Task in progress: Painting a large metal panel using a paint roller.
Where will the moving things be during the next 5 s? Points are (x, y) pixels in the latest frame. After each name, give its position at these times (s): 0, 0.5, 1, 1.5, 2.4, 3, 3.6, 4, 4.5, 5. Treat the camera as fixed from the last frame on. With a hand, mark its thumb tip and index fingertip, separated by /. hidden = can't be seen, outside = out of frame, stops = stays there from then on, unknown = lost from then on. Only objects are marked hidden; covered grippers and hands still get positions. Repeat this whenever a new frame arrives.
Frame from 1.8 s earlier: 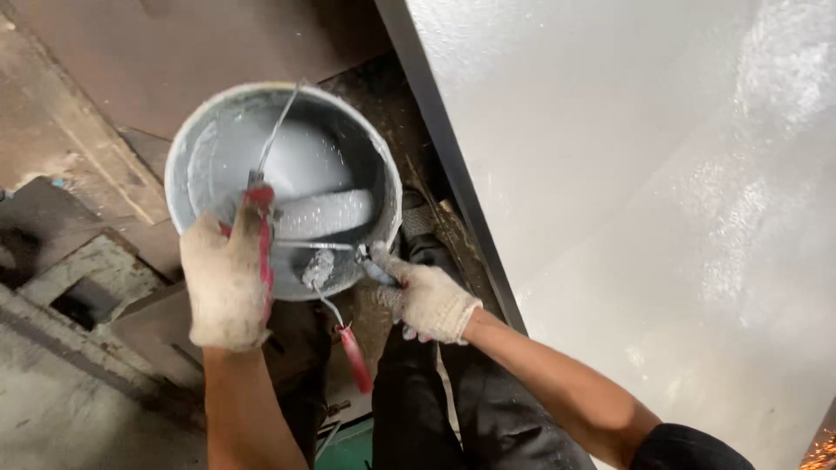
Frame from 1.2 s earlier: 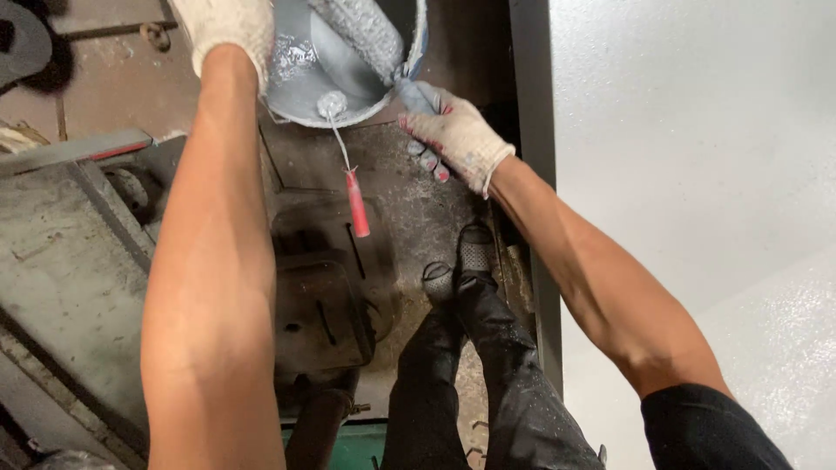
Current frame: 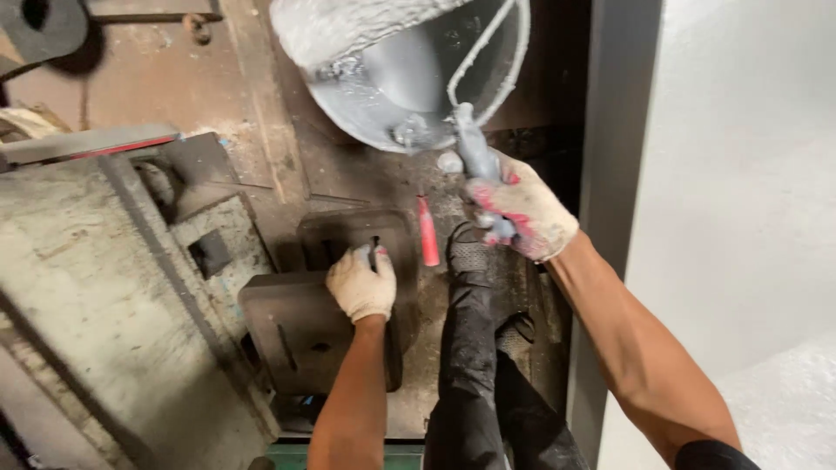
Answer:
large paint roller with gray handle: (425, 52) (423, 93) (553, 158) (674, 431) (747, 301) (677, 450) (672, 413) (669, 388) (679, 438) outside
right hand: (471, 192)/(458, 170) (460, 188)/(437, 192) (547, 295)/(525, 259) outside (728, 332)/(729, 330) outside (720, 254)/(710, 256) outside outside outside

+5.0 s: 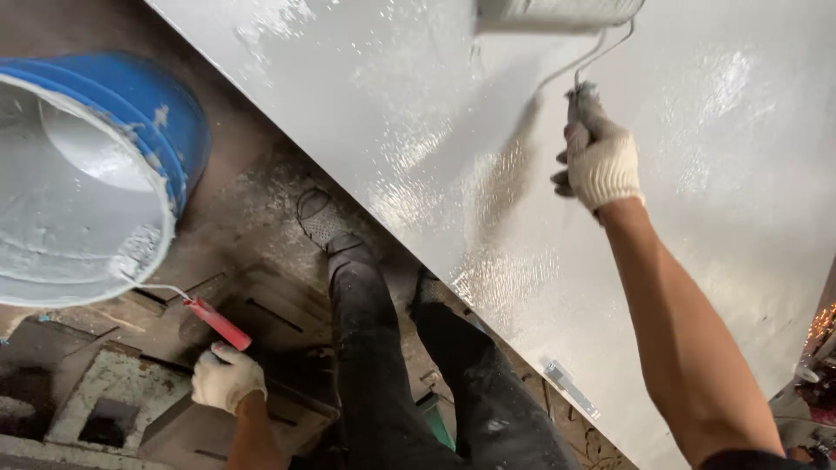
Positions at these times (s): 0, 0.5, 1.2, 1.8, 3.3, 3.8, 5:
large paint roller with gray handle: (575, 33) (491, 66) (523, 66) (515, 36) (580, 99) (472, 261) (519, 310)
left hand: (218, 343)/(220, 360) (194, 358)/(190, 368) (479, 193)/(474, 151) (438, 160)/(430, 99) (582, 128)/(560, 107) (478, 378)/(444, 332) (461, 246)/(430, 264)
right hand: (575, 122)/(574, 105) (447, 192)/(461, 185) (493, 266)/(482, 238) (483, 314)/(474, 289) (499, 382)/(488, 363) (497, 385)/(472, 360) (525, 399)/(542, 374)

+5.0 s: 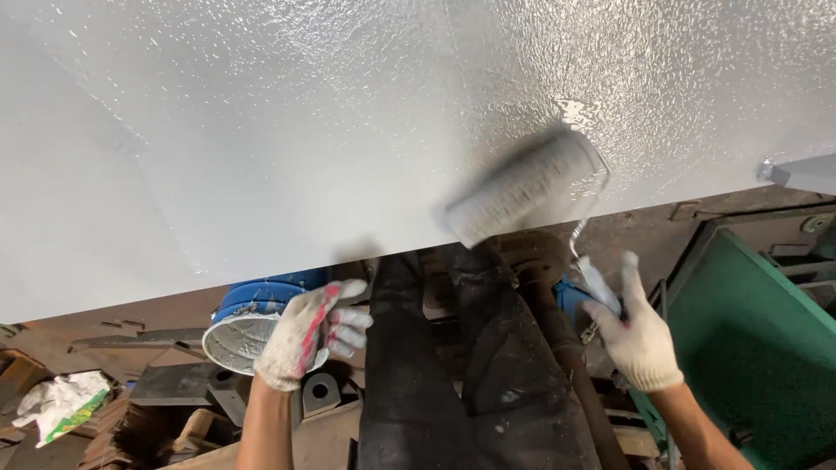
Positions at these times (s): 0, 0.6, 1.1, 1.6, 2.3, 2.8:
large paint roller with gray handle: (542, 202) outside (663, 116) (404, 134) (645, 175) (358, 238)
left hand: (334, 287)/(360, 288) (315, 420)/(334, 414) unknown
right hand: (591, 303)/(624, 252) outside (795, 171)/(787, 165) (538, 165)/(502, 149) (782, 223)/(791, 212) (464, 255)/(448, 237)

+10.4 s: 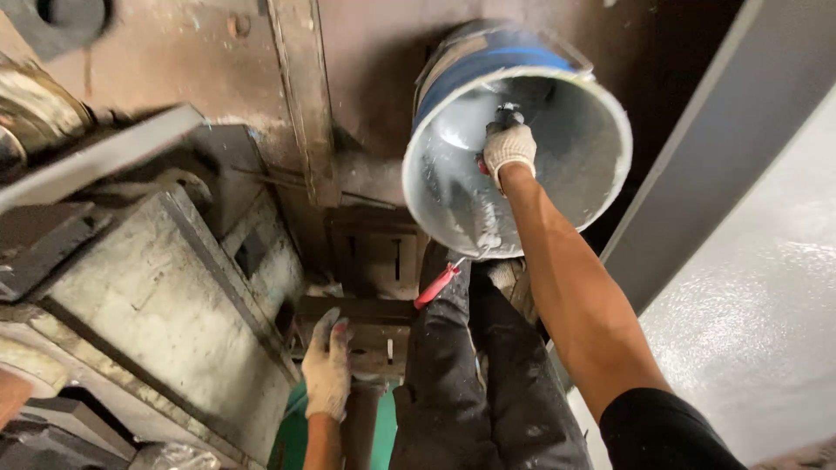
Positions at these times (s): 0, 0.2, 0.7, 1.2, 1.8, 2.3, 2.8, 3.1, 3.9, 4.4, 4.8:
blue paint bucket: (515, 146) (515, 146) (515, 146) (515, 146) (515, 146) (494, 163) (504, 65) (497, 50) stops
large paint roller with gray handle: (506, 115) (492, 146) (507, 134) (464, 149) (495, 162) (542, 184) (582, 126) (563, 39) (524, 97) (537, 106) (551, 113)
small paint roller with red handle: (451, 272) (451, 272) (451, 272) (451, 272) (451, 272) (466, 285) (514, 260) (554, 246) (540, 195) stops
left hand: (340, 323)/(336, 311) (369, 277)/(373, 261) (366, 260)/(379, 243) (364, 261)/(386, 246) (367, 273)/(383, 259) (368, 313)/(377, 295) (343, 333)/(346, 314) (348, 299)/(353, 285) (328, 289)/(336, 292) (318, 333)/(319, 321) (317, 323)/(324, 312)
right hand: (493, 115)/(497, 122) (494, 166)/(496, 165) (491, 155)/(491, 162) (487, 181)/(488, 178) (516, 233)/(527, 207) (537, 273)/(553, 233) (565, 226)/(562, 197) (587, 199)/(586, 156) (546, 241)/(534, 204) (539, 251)/(547, 220) (560, 258)/(558, 243)

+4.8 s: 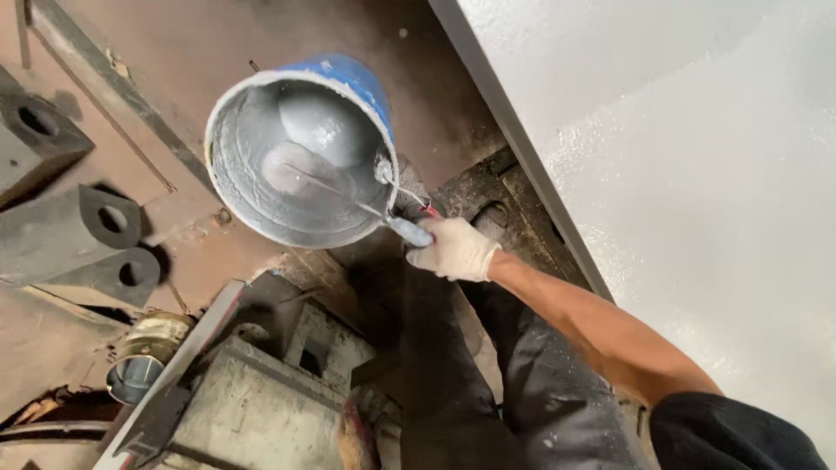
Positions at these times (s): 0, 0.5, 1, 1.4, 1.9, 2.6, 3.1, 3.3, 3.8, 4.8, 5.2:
large paint roller with gray handle: (320, 180) (319, 182) (299, 214) (601, 170) (648, 89) outside outside outside (620, 139) (613, 153) (624, 116)
left hand: (344, 393)/(354, 381) (337, 401)/(351, 392) outside/(353, 455) (345, 382)/(344, 371) (354, 383)/(355, 370) (342, 364)/(344, 365) (281, 331)/(285, 322) (317, 337)/(323, 338) (332, 344)/(335, 338) (276, 341)/(277, 340) (267, 333)/(269, 337)
right hand: (412, 257)/(412, 245) (408, 251)/(400, 272) (427, 296)/(434, 305) (668, 300)/(650, 303) (689, 213)/(714, 157) (620, 17)/outside outside (645, 115)/(637, 71) (655, 244)/(660, 228) (655, 245)/(646, 254) (638, 251)/(638, 205)

